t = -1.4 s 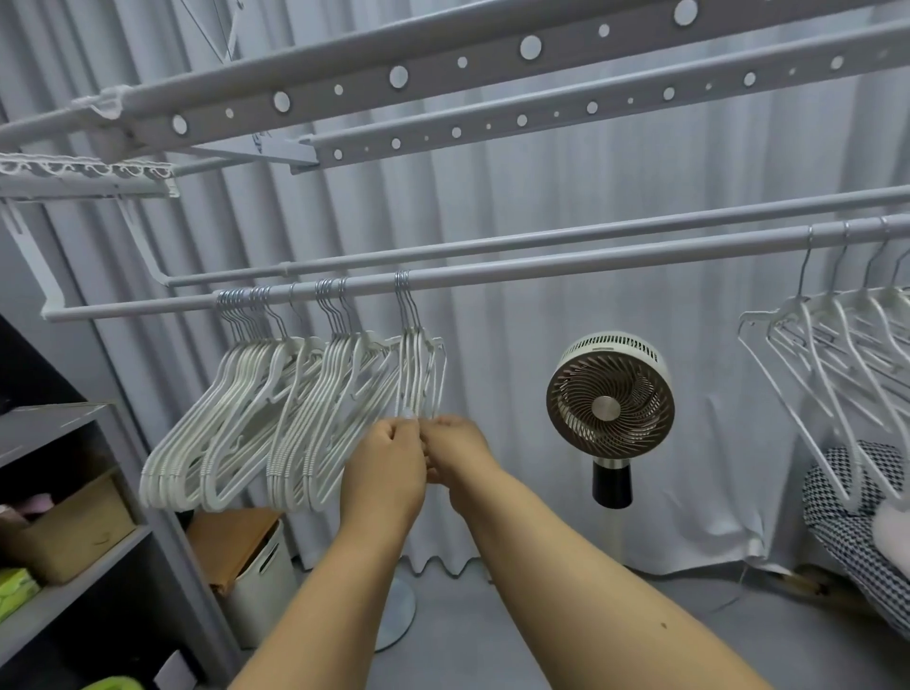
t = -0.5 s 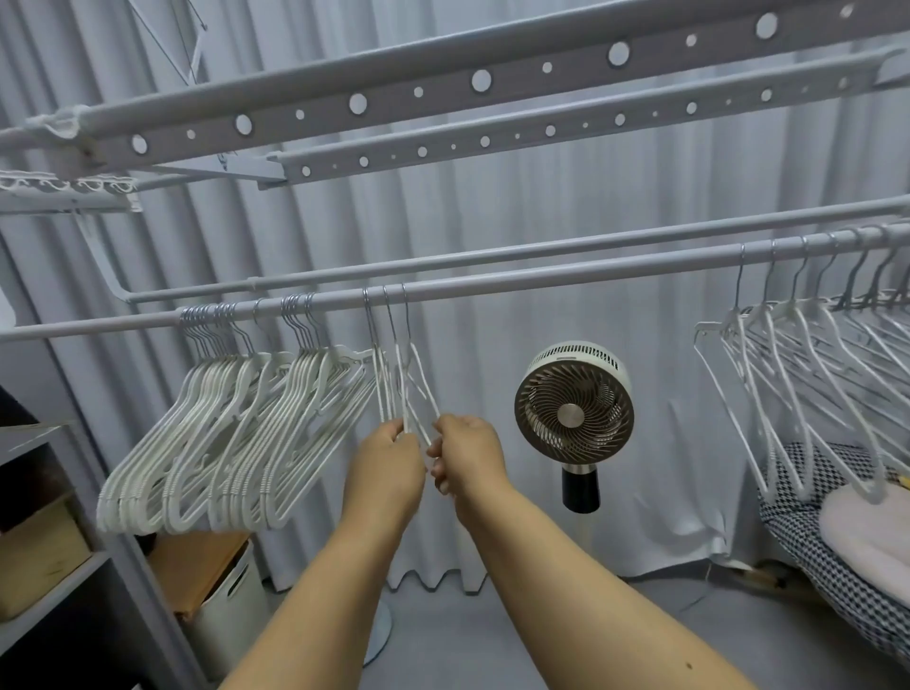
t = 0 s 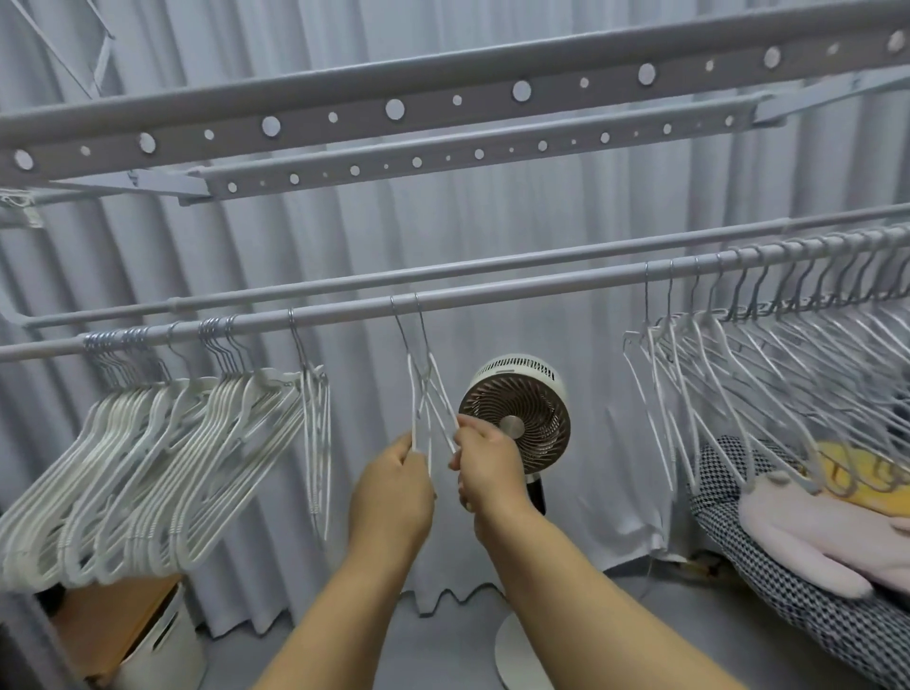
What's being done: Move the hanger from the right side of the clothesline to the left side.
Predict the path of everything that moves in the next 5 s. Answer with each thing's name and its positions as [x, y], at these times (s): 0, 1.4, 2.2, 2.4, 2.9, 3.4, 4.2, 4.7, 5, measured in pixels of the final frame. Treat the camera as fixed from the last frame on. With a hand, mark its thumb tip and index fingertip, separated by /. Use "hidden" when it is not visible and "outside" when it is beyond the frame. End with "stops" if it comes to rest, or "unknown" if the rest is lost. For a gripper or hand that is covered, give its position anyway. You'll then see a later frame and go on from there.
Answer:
white clothes hanger: [442, 410] [610, 388] [627, 386] [629, 387] [626, 389] [633, 388] [654, 396] stops
white clothes hanger: [418, 413] [566, 386] [584, 387] [585, 389] [599, 387] [597, 386] [623, 395] stops
white clothes hanger: [311, 441] [311, 441] [311, 441] [311, 441] [311, 441] [311, 441] [311, 441] [311, 441] [288, 437]
left hand: [412, 462]/[450, 461] [574, 413]/[586, 399] [588, 415]/[595, 393] [591, 415]/[600, 396] [611, 410]/[613, 407] [603, 413]/[613, 414] [386, 434]/[387, 419] [266, 477]/[260, 450] [276, 482]/[297, 471]
right hand: [459, 435]/[436, 427] [641, 407]/[630, 391] [644, 407]/[636, 385] [646, 408]/[640, 387] [647, 415]/[642, 393] [655, 406]/[659, 390] [419, 413]/[417, 409] [298, 476]/[301, 493] [291, 477]/[284, 482]

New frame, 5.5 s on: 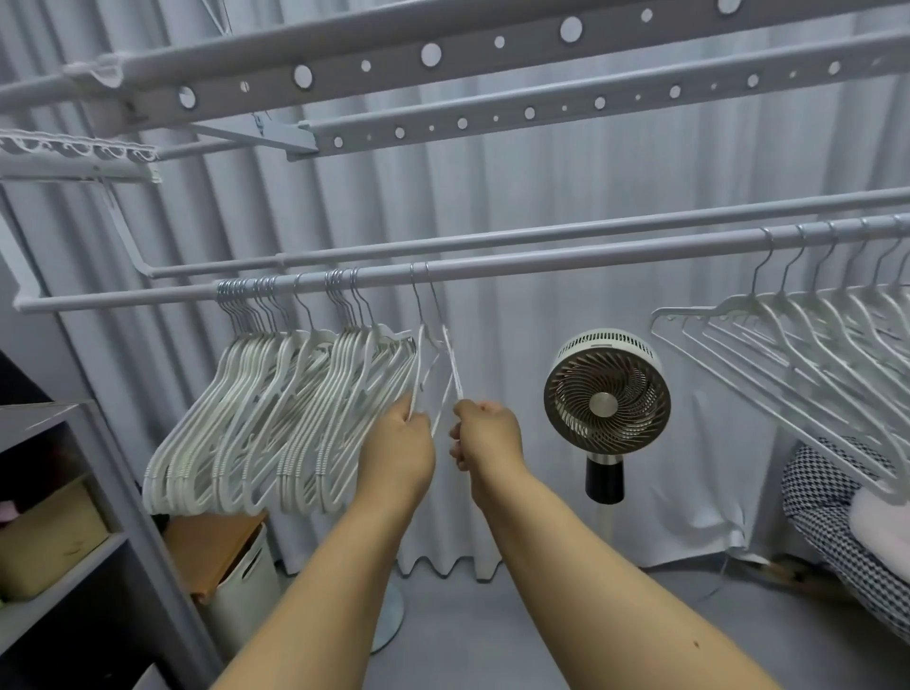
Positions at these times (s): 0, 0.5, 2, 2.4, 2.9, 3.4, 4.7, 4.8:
white clothes hanger: [452, 381] [545, 373] [747, 368] [745, 368] [741, 368] [742, 371] [758, 374] [758, 374]
white clothes hanger: [422, 384] [519, 373] [690, 371] [691, 369] [691, 369] [690, 373] [715, 375] [715, 375]
left hand: [415, 416]/[443, 408] [521, 398]/[546, 393] [739, 375]/[726, 372] [741, 376]/[732, 380] [749, 378]/[744, 383] [743, 379]/[722, 398] [378, 407]/[373, 411] [351, 408]/[352, 418]
right hand: [459, 409]/[454, 417] [557, 397]/[555, 376] [776, 387]/[778, 366] [780, 387]/[772, 362] [784, 388]/[768, 359] [784, 381]/[774, 369] [415, 421]/[411, 430] [387, 430]/[383, 439]

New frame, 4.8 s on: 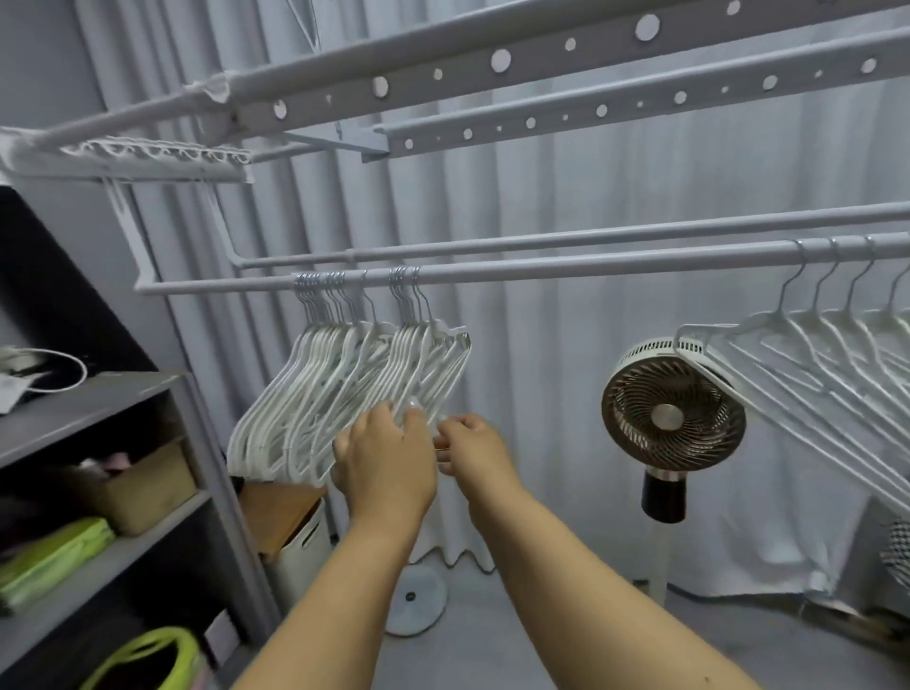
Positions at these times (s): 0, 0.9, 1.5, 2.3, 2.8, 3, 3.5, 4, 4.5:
white clothes hanger: [441, 377] [436, 387] [570, 378] [721, 388] [745, 387] stops
white clothes hanger: hidden [422, 386] [532, 377] [663, 382] [682, 383] [685, 382] [697, 382] stops
left hand: [402, 398]/[403, 408] [403, 405]/[424, 420] [520, 407]/[543, 441] [676, 398]/[691, 439] [705, 399]/[721, 439] [709, 398]/[726, 439] [733, 401]/[748, 444] [736, 403]/[756, 446] [743, 405]/[760, 446]
right hand: [435, 421]/[430, 430] [421, 407]/[428, 418] [572, 407]/[575, 382] [734, 413]/[725, 384] [769, 413]/[758, 385] [773, 415]/[765, 385] [783, 418]/[775, 385] stops

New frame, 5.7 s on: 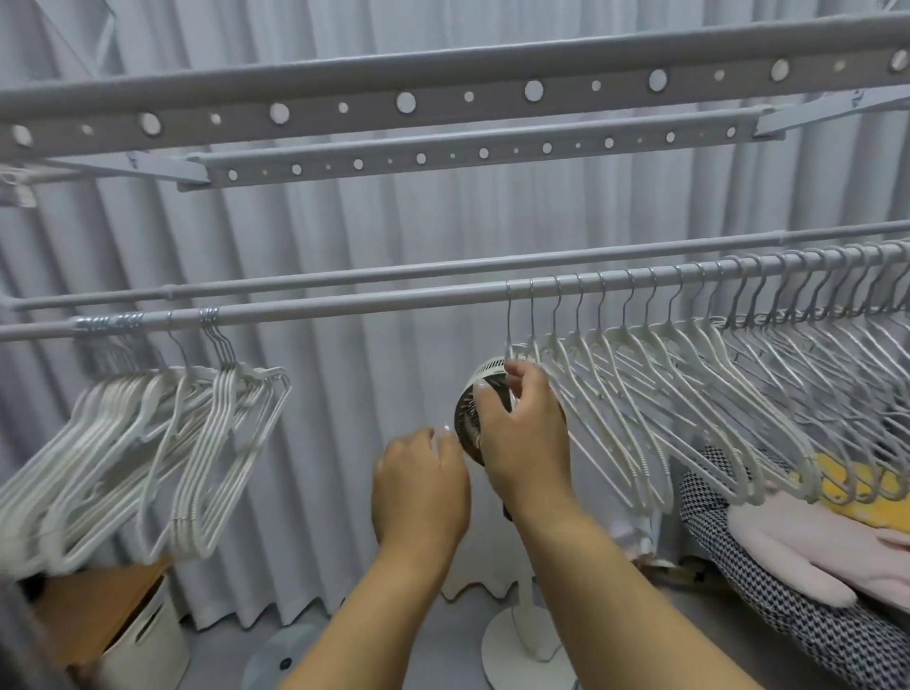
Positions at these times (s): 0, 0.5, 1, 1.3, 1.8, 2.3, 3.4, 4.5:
white clothes hanger: [519, 391] [514, 414] stops
white clothes hanger: hidden hidden [214, 428] [223, 428] [214, 432] [267, 418] [416, 409] [483, 402]
white clothes hanger: hidden hidden hidden hidden [230, 432] [266, 420] [387, 408] [447, 396]
left hand: [436, 422]/[445, 469] [220, 457]/[238, 462] [156, 470]/[190, 483] [150, 470]/[185, 487] [203, 468]/[195, 448] [234, 461]/[252, 443] [370, 423]/[372, 407] [437, 403]/[449, 445]
right hand: [481, 380]/[501, 356] [276, 451]/[275, 474] [192, 474]/[187, 487] [190, 469]/[191, 478] [222, 466]/[222, 474] [278, 446]/[280, 435] [421, 432]/[424, 406] [486, 423]/[484, 397]

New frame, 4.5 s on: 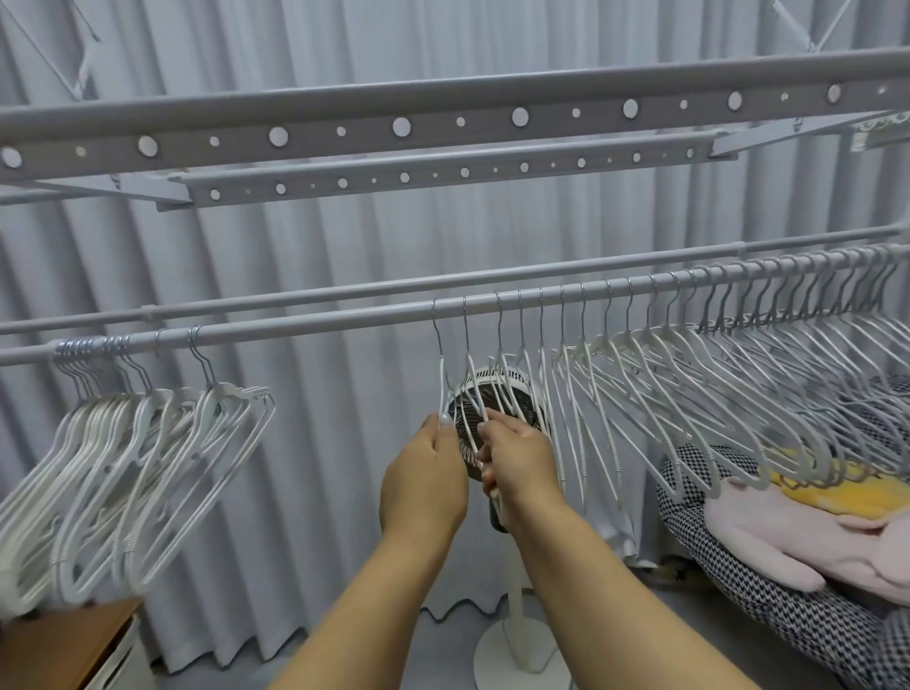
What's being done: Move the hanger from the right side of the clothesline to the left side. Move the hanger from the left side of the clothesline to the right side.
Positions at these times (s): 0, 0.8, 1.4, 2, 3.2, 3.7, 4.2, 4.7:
white clothes hanger: [479, 410] [485, 409] [487, 411] [486, 412] [488, 428] stops
white clothes hanger: [444, 405] [450, 406] [451, 409] [440, 424] stops
white clothes hanger: [210, 477] [210, 477] [210, 477] [210, 477] [210, 477] [218, 432] [209, 441] [225, 450]
white clothes hanger: [195, 472] [195, 472] [195, 472] [195, 472] [195, 472] [195, 472] [180, 445] [175, 456]
left hand: [439, 411]/[452, 452] [448, 410]/[464, 441] [446, 413]/[458, 460] [400, 425]/[424, 466] [97, 475]/[121, 513] [128, 477]/[158, 494] [141, 481]/[160, 448] [159, 480]/[189, 433]
right hand: [485, 430]/[480, 404] [493, 430]/[488, 406] [493, 429]/[492, 413] [446, 414]/[468, 386] [164, 503]/[168, 512] [153, 489]/[159, 497] [184, 477]/[179, 484] [220, 475]/[245, 441]

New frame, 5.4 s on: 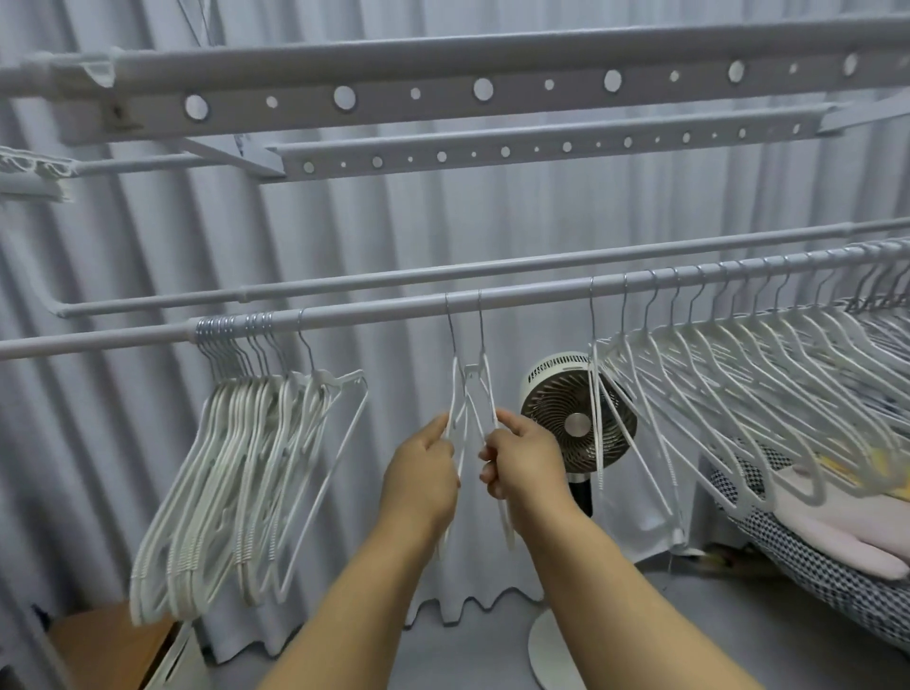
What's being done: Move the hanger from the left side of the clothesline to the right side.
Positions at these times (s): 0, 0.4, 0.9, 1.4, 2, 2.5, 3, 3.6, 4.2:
white clothes hanger: [491, 420] [542, 408] [570, 405] [577, 405] [577, 404] [581, 404] [588, 421] stops
white clothes hanger: [455, 420] [511, 408] [540, 405] [543, 406] [545, 406] [545, 408] [549, 426] stops
left hand: [437, 445]/[452, 402] [497, 434]/[510, 400] [531, 431]/[540, 396] [534, 430]/[540, 395] [536, 427]/[543, 388] [539, 415]/[557, 442] [494, 404]/[514, 446] [304, 425]/[324, 462] [242, 446]/[266, 475]
right hand: [493, 444]/[490, 407] [547, 432]/[544, 398] [578, 432]/[574, 395] [588, 426]/[580, 390] [593, 428]/[590, 396] [587, 410]/[593, 420] [547, 380]/[560, 362] [355, 445]/[353, 456] [257, 486]/[258, 500]

